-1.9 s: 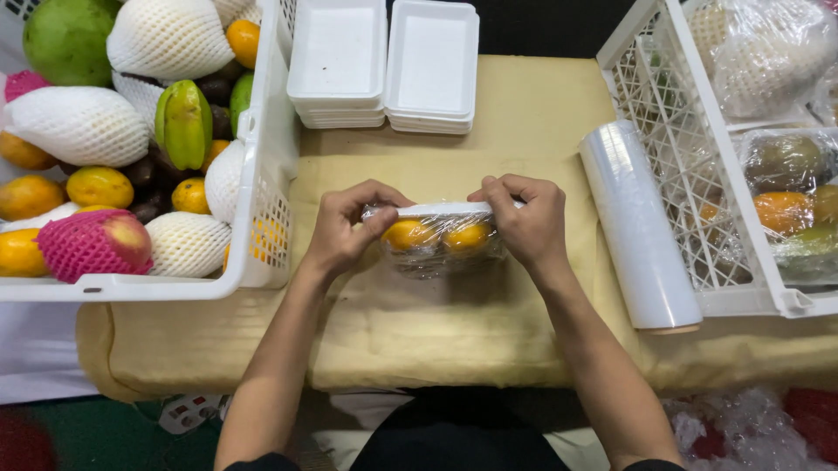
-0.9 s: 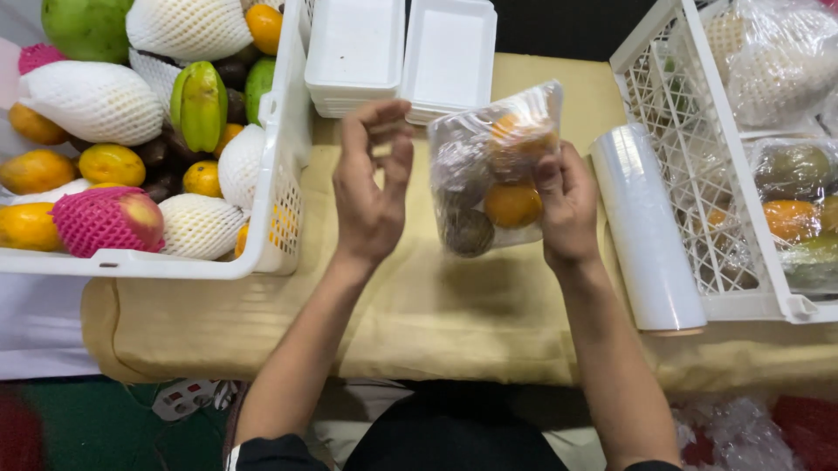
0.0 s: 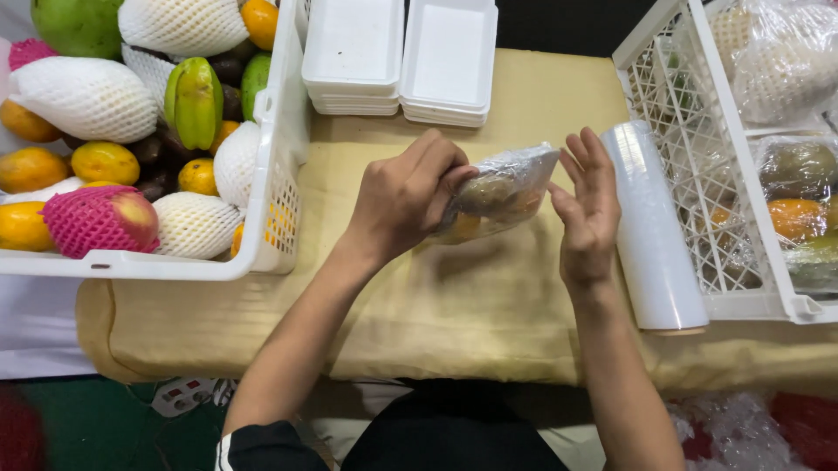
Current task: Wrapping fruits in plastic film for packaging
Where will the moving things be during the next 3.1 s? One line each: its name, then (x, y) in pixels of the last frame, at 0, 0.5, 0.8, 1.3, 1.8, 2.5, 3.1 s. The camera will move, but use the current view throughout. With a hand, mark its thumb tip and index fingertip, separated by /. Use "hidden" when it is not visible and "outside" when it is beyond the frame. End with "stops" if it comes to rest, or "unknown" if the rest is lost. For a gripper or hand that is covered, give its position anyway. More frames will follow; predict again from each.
film-wrapped tray of oranges and dark fruit: (495, 194) (488, 213) (487, 217) (481, 221) (471, 225) (459, 224) (450, 223)
left hand: (475, 166)/(458, 170) (481, 204)/(463, 188) (469, 189)/(453, 196) (452, 177)/(437, 191) (444, 188)/(460, 163) (421, 186)/(449, 190) (437, 195)/(444, 195)
right hand: (554, 192)/(591, 130) (531, 180)/(525, 192) (539, 179)/(528, 194) (542, 179)/(535, 179) (530, 189)/(506, 190) (454, 238)/(468, 182) (442, 242)/(469, 183)

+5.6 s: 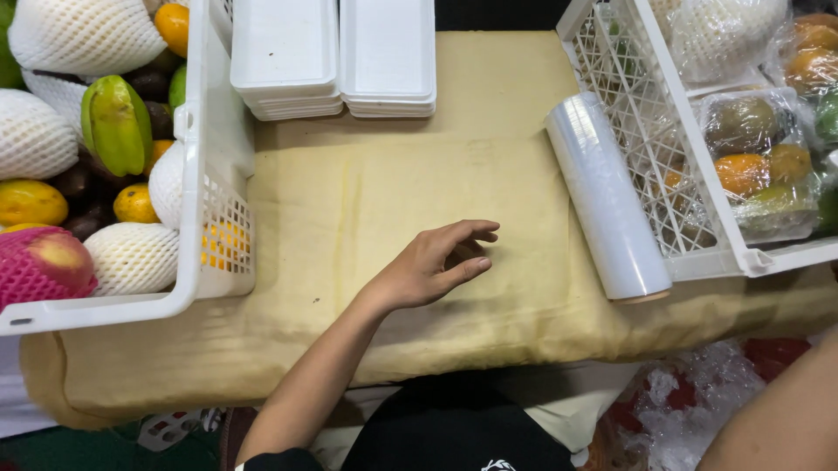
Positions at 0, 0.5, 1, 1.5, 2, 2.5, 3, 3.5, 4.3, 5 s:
white foam tray: (388, 46) (388, 46) (388, 46) (388, 46) (387, 35) (411, 84) (411, 228) (415, 235) (381, 220) (349, 232)
left hand: (487, 261)/(496, 230) (488, 263)/(497, 232) (451, 215)/(457, 184) (339, 100)/(360, 116) (353, 75)/(373, 90) (424, 162)/(433, 158) (354, 189)/(337, 161) (350, 217)/(336, 187) (336, 222)/(315, 181) outside

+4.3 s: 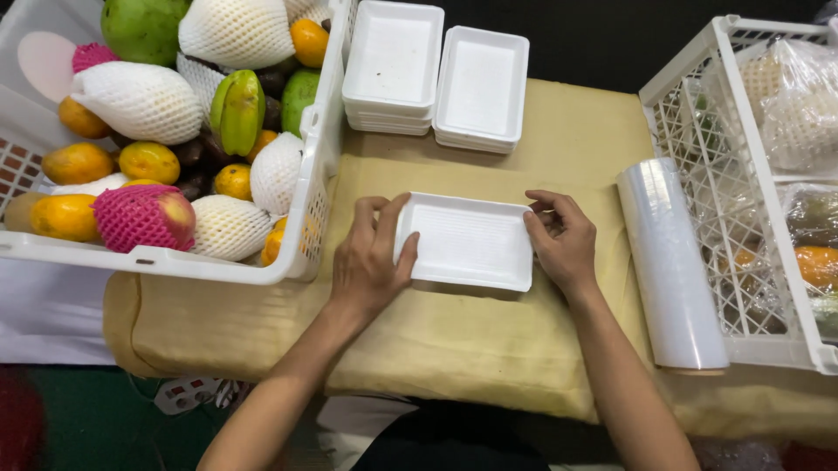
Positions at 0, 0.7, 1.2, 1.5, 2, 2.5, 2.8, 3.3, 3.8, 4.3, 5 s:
yellow pear in white foam net: (139, 102) (139, 102) (159, 103) (163, 103) (277, 122) (478, 183) (473, 193) (468, 208) (473, 221) (449, 228) (451, 221)
left hand: (413, 235)/(404, 194) (163, 55)/(93, 21) (189, 142)/(116, 68) (196, 143)/(126, 73) (323, 177)/(224, 64) (494, 229)/(457, 138) (485, 242)/(460, 150) (487, 256)/(467, 168) (488, 272)/(483, 183) (448, 200)/(451, 188) (453, 266)/(456, 175)
right hand: (529, 214)/(530, 194) (533, 214)/(531, 196) (535, 214)/(534, 196) (536, 216)/(534, 196) (548, 208)/(550, 188) (500, 228)/(518, 136) (493, 224)/(508, 157) (488, 222)/(494, 170) (474, 237)/(486, 167) (438, 261)/(458, 180) (443, 250)/(468, 174)

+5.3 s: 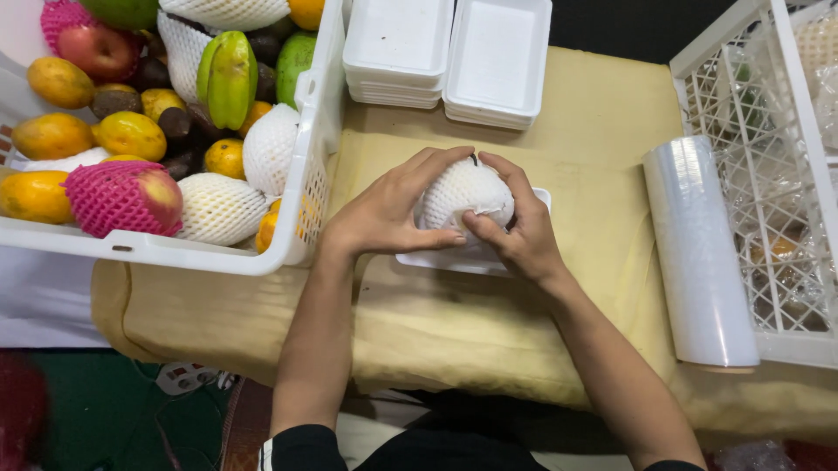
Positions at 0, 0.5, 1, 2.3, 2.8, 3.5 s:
yellow pear in white foam net: (466, 199) (460, 197) (455, 208) stops
left hand: (463, 248)/(473, 151) (453, 248)/(470, 156) (452, 266)/(460, 171) (463, 191)/(465, 152) (323, 161)/(283, 62) (105, 89)/(39, 52)
right hand: (471, 212)/(489, 150) (491, 206)/(479, 164) (457, 233)/(468, 175) (515, 188)/(507, 153) (525, 183)/(515, 160) (524, 182)/(515, 161)

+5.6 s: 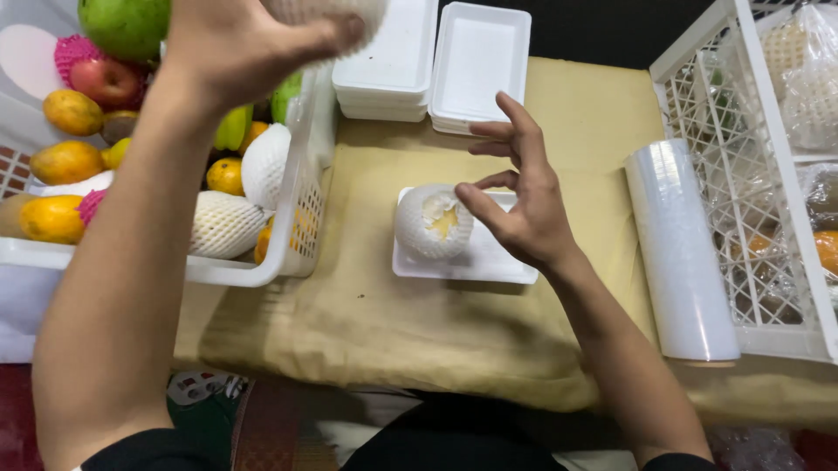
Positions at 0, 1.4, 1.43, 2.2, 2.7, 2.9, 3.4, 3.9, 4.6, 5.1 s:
yellow pear in long white foam net: hidden (498, 151) (494, 153) (496, 193) (495, 216) (501, 218) (497, 221) (507, 219) stops
roll of plastic film: (681, 251) (681, 251) (681, 251) (681, 251) (681, 251) (681, 251) (681, 251) (681, 251) (681, 251) (662, 245)
right hand: (463, 184)/(503, 99) (529, 206)/(536, 131) (529, 203)/(533, 135) (513, 193)/(518, 181) (511, 230)/(528, 199) (516, 227)/(522, 179) (512, 228)/(506, 195) (529, 201)/(524, 166) (602, 131)/(597, 122) (676, 231)/(691, 200)

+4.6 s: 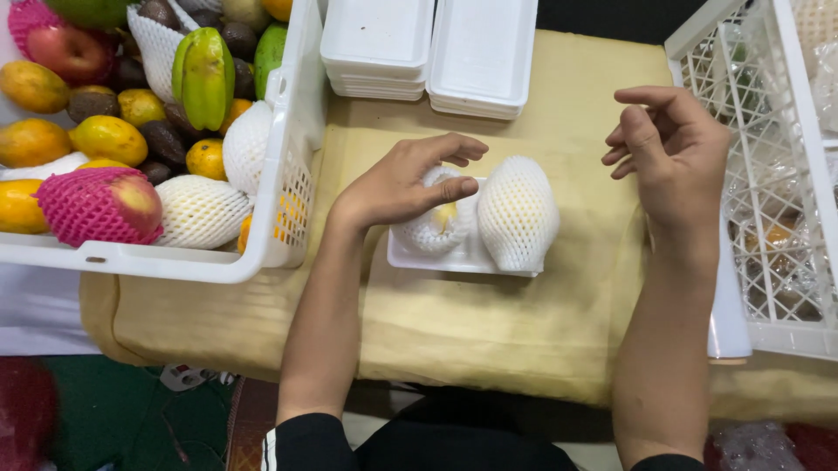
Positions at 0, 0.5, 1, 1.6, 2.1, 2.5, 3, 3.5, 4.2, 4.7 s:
roll of plastic film: (717, 268) (692, 240) (660, 249) (661, 236) (651, 236) (671, 233) (655, 272) (716, 284) (629, 251) (622, 264)
left hand: (475, 183)/(482, 155) (478, 192)/(483, 160) (474, 182)/(478, 147) (471, 145)/(470, 112) (582, 189)/(569, 176) (524, 173)/(529, 194) (492, 206)/(514, 199) (525, 209)/(525, 223) (396, 164)/(392, 179) (343, 166)/(346, 182)
right hand: (629, 111)/(622, 100) (699, 223)/(717, 189) (670, 229)/(681, 193) (659, 235)/(665, 201) (623, 258)/(648, 193) (594, 258)/(634, 198) (592, 260)/(643, 203) (624, 277)/(654, 215) (577, 274)/(606, 206) (609, 277)/(617, 216)

